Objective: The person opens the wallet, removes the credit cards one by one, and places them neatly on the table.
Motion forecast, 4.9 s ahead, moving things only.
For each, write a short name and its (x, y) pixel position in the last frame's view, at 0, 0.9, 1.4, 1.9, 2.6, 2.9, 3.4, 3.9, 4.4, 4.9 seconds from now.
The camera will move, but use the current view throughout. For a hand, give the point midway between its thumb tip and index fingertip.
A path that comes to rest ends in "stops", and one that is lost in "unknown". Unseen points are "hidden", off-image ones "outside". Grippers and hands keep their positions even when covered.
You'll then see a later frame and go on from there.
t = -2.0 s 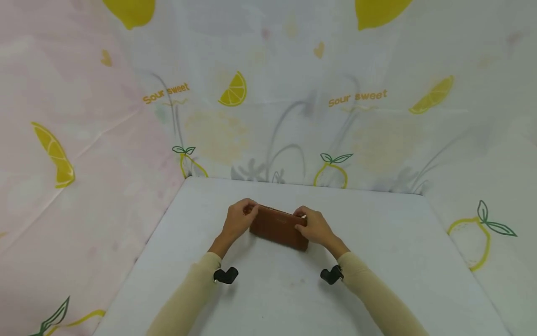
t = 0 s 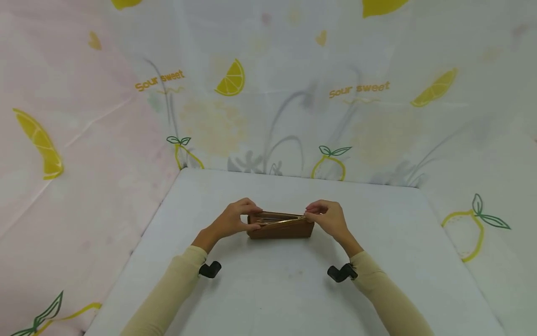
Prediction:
black VIP card with white lettering: hidden (292, 214) (292, 214) (288, 214) (287, 216) (288, 216) (290, 216) (316, 187) (335, 209) (334, 216)
right hand: (301, 213) (311, 230) (295, 209) (290, 215) (290, 217) (291, 217) (290, 214) (317, 188) (337, 209) (336, 218)

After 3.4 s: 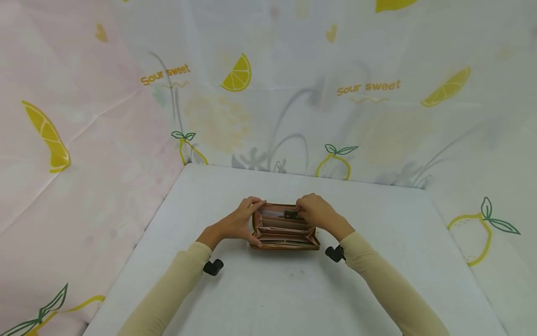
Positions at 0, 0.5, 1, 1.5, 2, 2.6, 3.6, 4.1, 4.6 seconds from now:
black VIP card with white lettering: (294, 216) (321, 187) (340, 210) (339, 217) stops
right hand: (294, 213) (322, 188) (341, 210) (340, 219) (338, 221) (320, 204) (292, 215) stops

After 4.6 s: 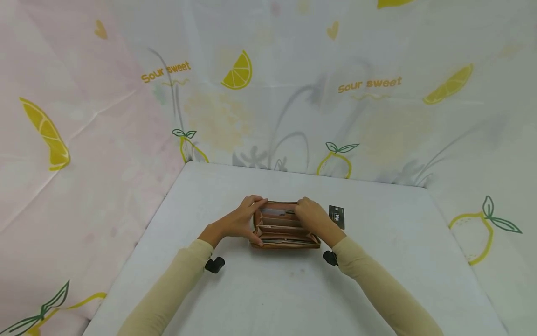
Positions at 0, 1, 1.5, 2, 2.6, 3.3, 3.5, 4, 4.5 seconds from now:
plain black card: (291, 213) (292, 213) (293, 212) (298, 203) (330, 190) (356, 218) (355, 219) stops
right hand: (296, 215) (295, 210) (294, 210) (298, 200) (332, 189) (359, 218) (358, 220) (355, 221) (353, 222)

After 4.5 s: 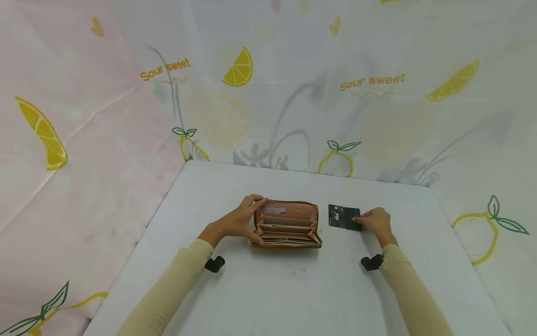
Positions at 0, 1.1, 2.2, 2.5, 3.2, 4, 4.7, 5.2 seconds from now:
blue card with dark stripe: hidden hidden hidden hidden hidden (293, 203) (329, 196) (368, 214)
right hand: (355, 222) (293, 205) (284, 212) (285, 211) (283, 215) (292, 198) (334, 189) (372, 209)

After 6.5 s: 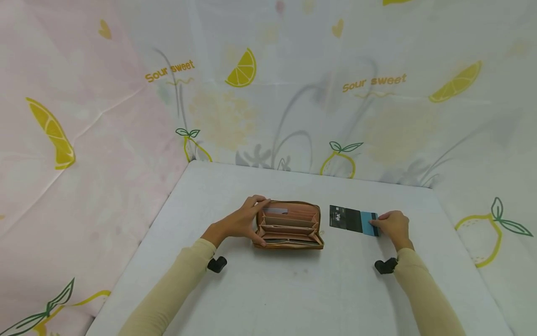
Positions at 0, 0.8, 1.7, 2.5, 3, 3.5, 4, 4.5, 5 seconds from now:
right hand: (372, 223) (304, 197) (270, 212) stops

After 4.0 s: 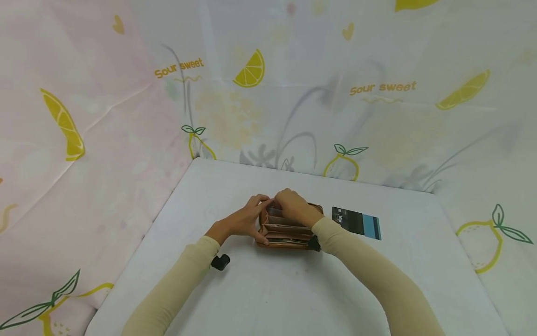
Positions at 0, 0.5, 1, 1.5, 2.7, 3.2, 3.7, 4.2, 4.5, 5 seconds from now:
black card with small gold lettering: hidden hidden hidden hidden hidden (274, 206) (280, 204) (292, 196) (317, 190) (361, 199)
right hand: (277, 209) (277, 208) (276, 209) (275, 209) (278, 211) (275, 210) (277, 202) (291, 193) (317, 188) (364, 198)

